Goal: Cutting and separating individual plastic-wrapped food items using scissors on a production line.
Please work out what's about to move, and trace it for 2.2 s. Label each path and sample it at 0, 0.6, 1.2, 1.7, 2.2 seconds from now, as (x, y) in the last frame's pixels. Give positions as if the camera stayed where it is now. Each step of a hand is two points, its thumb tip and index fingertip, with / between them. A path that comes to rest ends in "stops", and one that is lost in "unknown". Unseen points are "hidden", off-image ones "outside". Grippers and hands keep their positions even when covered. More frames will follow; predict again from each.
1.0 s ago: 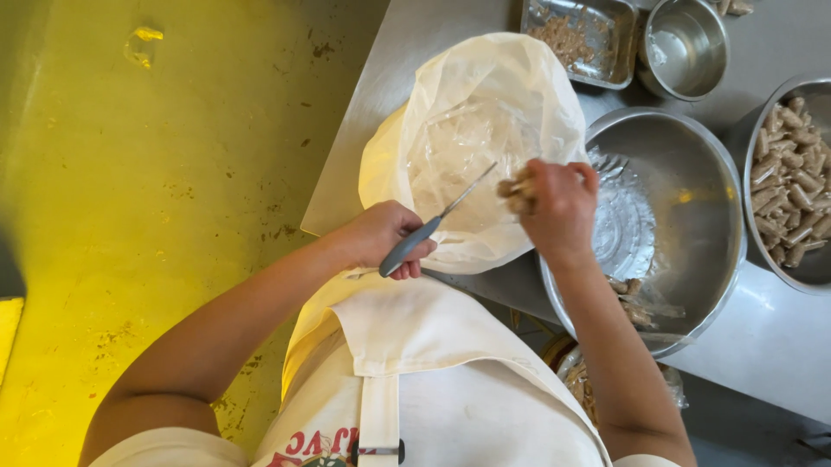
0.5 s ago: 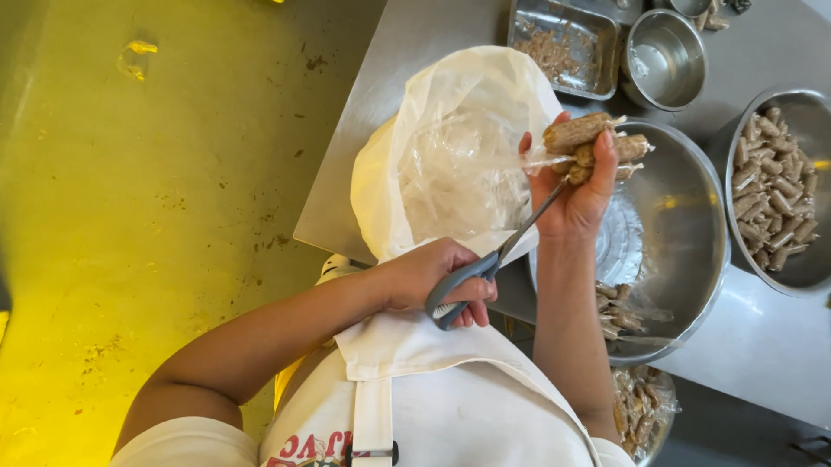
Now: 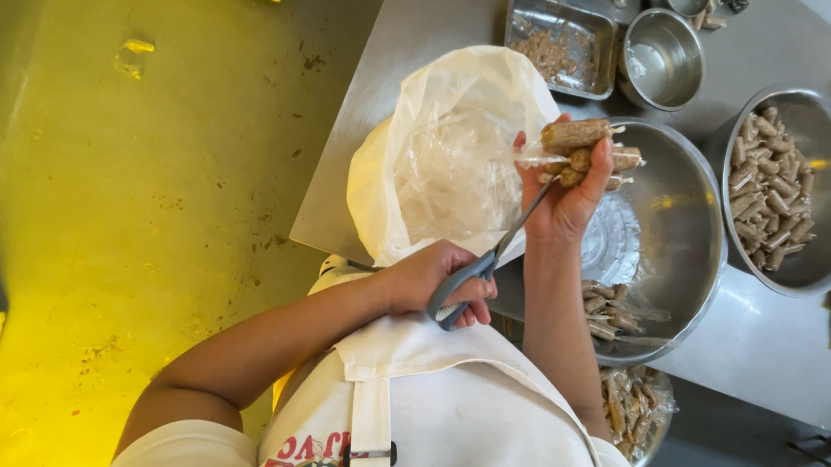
gray-handled scissors: (488, 261) (474, 241) (474, 247) (472, 249) (456, 245)
bunch of plastic-wrapped sausages: (587, 152) (562, 160) (567, 165) (568, 177) (573, 196)
left hand: (492, 292)/(489, 298) (483, 267)/(479, 277) (480, 275)/(477, 285) (481, 276)/(481, 288) (466, 262)/(465, 277)
right hand: (609, 139)/(591, 122) (570, 145)/(562, 135) (579, 147)/(576, 145) (578, 159)/(573, 162) (590, 182)/(582, 183)

